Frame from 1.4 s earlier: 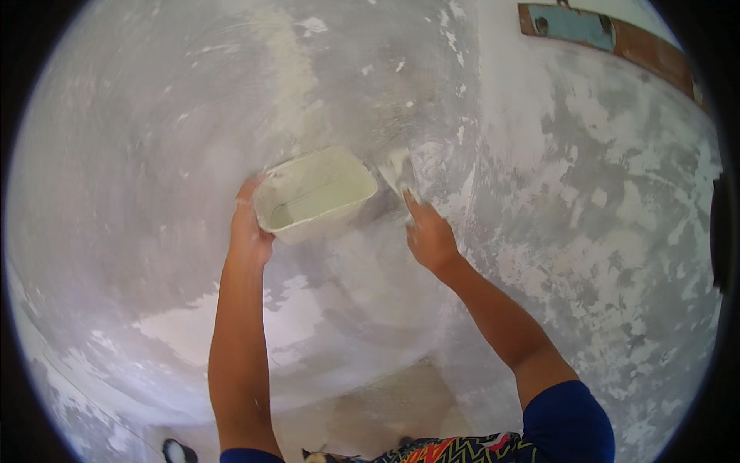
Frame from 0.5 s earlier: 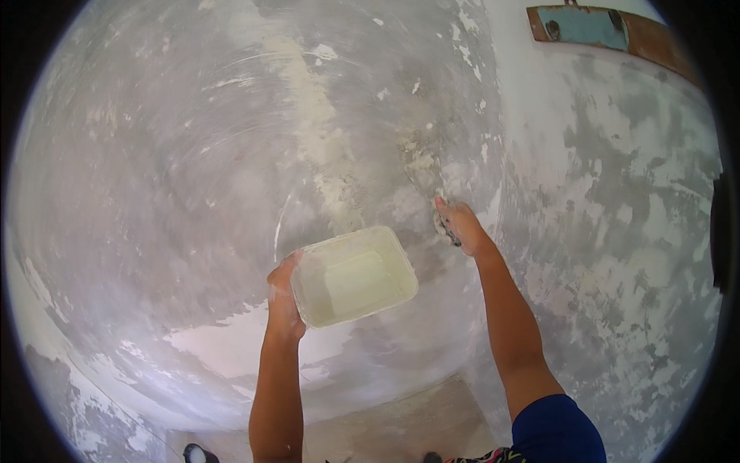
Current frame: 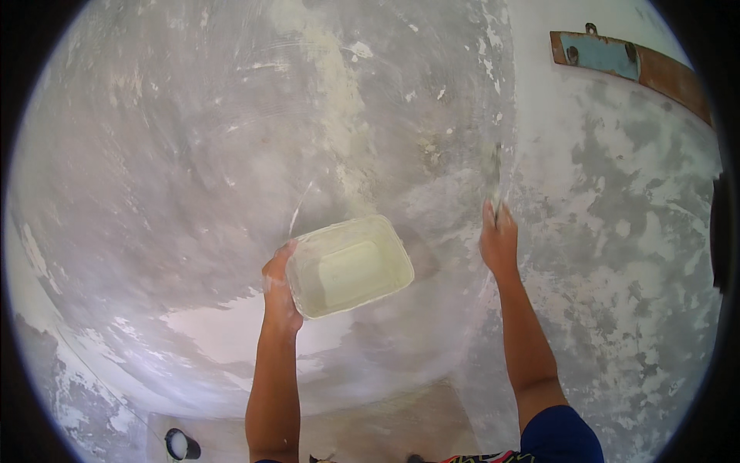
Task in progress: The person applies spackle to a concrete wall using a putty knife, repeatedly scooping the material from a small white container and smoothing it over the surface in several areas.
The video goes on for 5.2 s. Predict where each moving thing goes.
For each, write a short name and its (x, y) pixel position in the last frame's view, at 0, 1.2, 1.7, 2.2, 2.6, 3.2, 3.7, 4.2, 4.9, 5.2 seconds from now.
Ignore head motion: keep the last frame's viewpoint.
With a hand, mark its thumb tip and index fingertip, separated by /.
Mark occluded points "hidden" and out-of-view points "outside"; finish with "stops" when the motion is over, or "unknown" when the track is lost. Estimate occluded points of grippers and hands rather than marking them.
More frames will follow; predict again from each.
white plastic spackle container: (349, 266) (340, 369) (338, 380) (350, 367) (387, 356) (453, 330) (504, 352) (552, 442) (565, 461) (570, 459)
putty knife: (495, 190) (408, 389) (360, 409) (370, 389) (418, 377) (472, 353) (519, 391) outside hidden hidden
left hand: (290, 244)/(310, 243) (298, 364)/(299, 359) (303, 382)/(300, 377) (311, 373)/(311, 370) (348, 355)/(347, 351) (419, 316)/(420, 319) (486, 322)/(489, 327) (554, 400)/(553, 405) (567, 426)/(574, 430) (572, 427)/(579, 430)
right hand: (479, 209)/(486, 215) (425, 405)/(423, 384) (381, 426)/(374, 410) (388, 411)/(381, 388) (437, 395)/(433, 374) (476, 377)/(484, 361) (506, 407)/(505, 404) outside unknown

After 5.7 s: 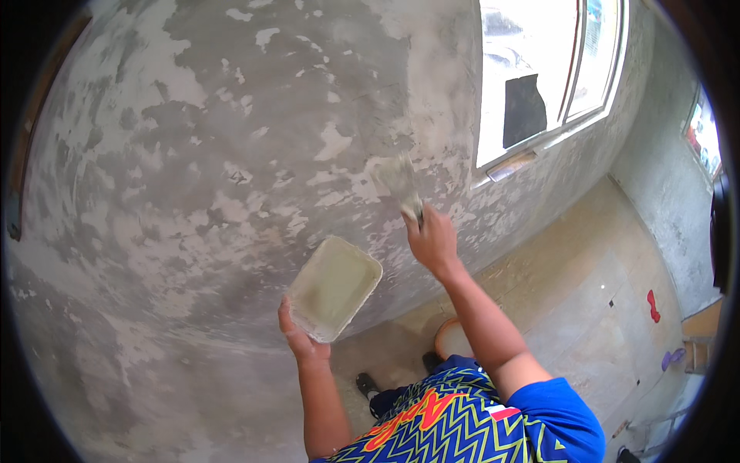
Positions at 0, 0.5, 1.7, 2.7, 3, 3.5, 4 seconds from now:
white plastic spackle container: (333, 288) (326, 289) (338, 289) (325, 289) (337, 287) (316, 298) (312, 297)
putty knife: (407, 199) (401, 83) (426, 176) (457, 226) (447, 176) (443, 228) (413, 204)
left hand: (284, 299)/(301, 283) (275, 301)/(292, 284) (281, 301)/(301, 284) (273, 304)/(288, 287) (285, 297)/(303, 281) (267, 314)/(283, 296) (263, 311)/(278, 291)
right hand: (407, 209)/(418, 215) (400, 115)/(413, 127) (424, 192)/(431, 194) (454, 239)/(454, 256) (452, 191)/(444, 206) (450, 239)/(446, 253) (421, 217)/(425, 239)

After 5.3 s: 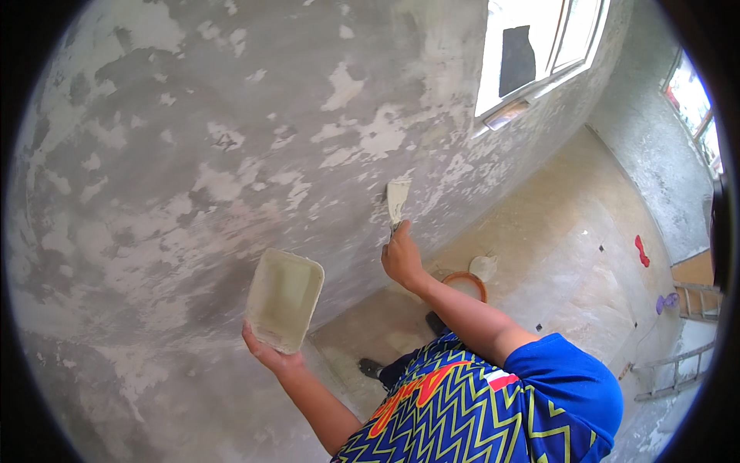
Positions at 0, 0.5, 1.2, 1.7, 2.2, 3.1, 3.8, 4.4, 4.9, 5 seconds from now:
white plastic spackle container: (284, 300) (347, 260) (316, 314) (338, 291) (347, 282) (406, 250) (405, 252) (396, 254) (391, 259) (388, 260)
putty knife: (395, 211) (420, 208) (390, 175) (452, 177) (444, 192) (457, 263) (441, 257) (441, 240) (443, 236) (438, 241)
left hand: (244, 321)/(254, 301) (293, 277)/(308, 258) (271, 341)/(280, 319) (287, 311)/(301, 288) (296, 304)/(309, 283) (366, 261)/(358, 256) (369, 271)/(360, 263) (349, 267)/(352, 264) (343, 269)/(349, 269) (339, 273)/(345, 273)
right hand: (389, 244)/(407, 223) (428, 224)/(440, 229) (402, 185)/(412, 195) (461, 184)/(459, 210) (449, 197)/(453, 223) (491, 278)/(476, 256) (464, 279)/(448, 250) (472, 259)/(461, 239) (460, 250)/(459, 259) (456, 254)/(455, 263)

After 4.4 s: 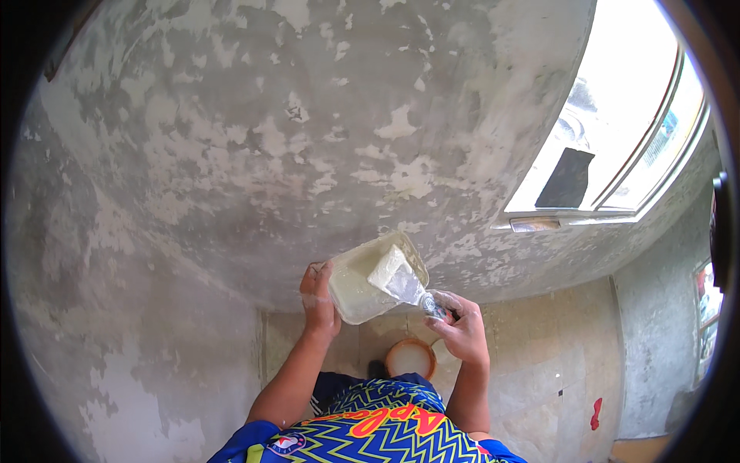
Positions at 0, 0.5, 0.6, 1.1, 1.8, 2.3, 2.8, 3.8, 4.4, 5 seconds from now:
white plastic spackle container: (370, 279) (364, 281) (361, 280) (355, 274) (351, 260) (384, 268) (404, 259) (383, 278) (395, 265) (361, 269)
putty knife: (412, 289) (416, 287) (409, 288) (405, 278) (440, 203) (438, 162) (445, 223) (442, 220) (439, 248) (409, 228)
left hand: (328, 265)/(332, 265) (323, 264)/(327, 268) (318, 265)/(323, 269) (309, 265)/(316, 265) (298, 248)/(314, 244) (342, 255)/(350, 252) (370, 245)/(373, 247) (349, 266)/(355, 265) (361, 256)/(369, 254) (327, 262)/(335, 258)
right hand: (428, 319)/(429, 298) (422, 306)/(417, 313) (417, 307)/(412, 315) (424, 291)/(424, 266) (442, 217)/(441, 238) (441, 180)/(450, 203) (446, 239)/(454, 258) (444, 236)/(441, 259) (440, 260)/(442, 284) (412, 243)/(418, 250)

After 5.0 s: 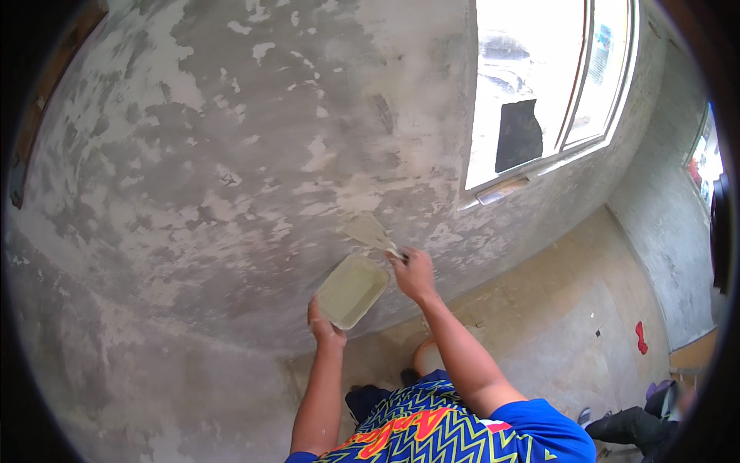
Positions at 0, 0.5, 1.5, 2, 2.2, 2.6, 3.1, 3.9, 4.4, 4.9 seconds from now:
white plastic spackle container: (351, 292) (348, 308) (343, 315) (352, 313) (359, 311) (353, 318) (282, 329) (228, 371) (212, 365) (272, 360)
putty knife: (379, 240) (400, 250) (378, 246) (407, 243) (403, 227) (411, 285) (330, 302) (275, 369) (289, 363) (311, 341)
left hand: (317, 296)/(325, 290) (311, 316)/(320, 309) (306, 326)/(315, 318) (315, 324)/(319, 321) (321, 319)/(325, 316) (317, 324)/(321, 323) (248, 348)/(252, 344) (206, 388)/(211, 386) (197, 388)/(203, 386) (247, 387)/(249, 384)
right hand: (386, 253)/(395, 258) (404, 262)/(413, 274) (380, 259)/(392, 264) (412, 257)/(426, 273) (406, 241)/(419, 258) (415, 295)/(428, 307) (350, 327)/(353, 320) (293, 382)/(283, 361) (307, 378)/(299, 361) (337, 353)/(324, 336)

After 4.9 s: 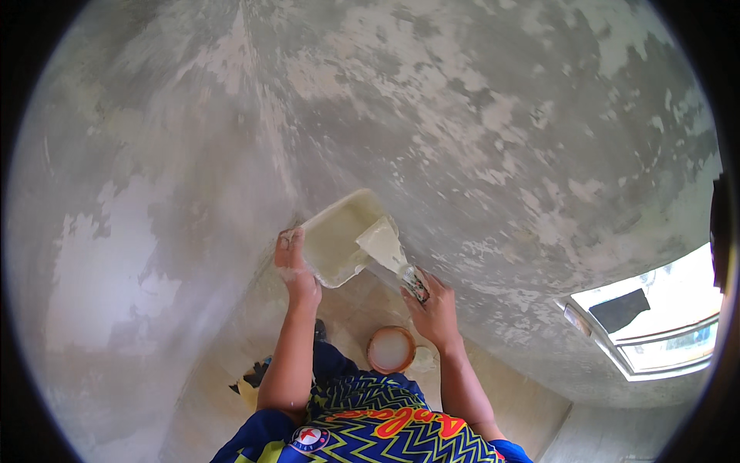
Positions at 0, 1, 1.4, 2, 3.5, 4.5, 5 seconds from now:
white plastic spackle container: (346, 237) (314, 235) (284, 225) (224, 225) (306, 213) (241, 174) (186, 194)
putty knife: (398, 263) (382, 287) (310, 261) (281, 266) (336, 222) (265, 129) (224, 38)
left hand: (297, 233)/(299, 231) (261, 249)/(267, 240) (233, 240)/(240, 232) (184, 250)/(193, 242) (263, 201)/(269, 217) (203, 185)/(210, 189) (149, 212)/(154, 210)
right hand: (406, 294)/(411, 270) (388, 309)/(383, 306) (321, 267)/(314, 284) (296, 271)/(294, 288) (348, 224)/(347, 222) (270, 140)/(273, 148) (210, 74)/(224, 53)

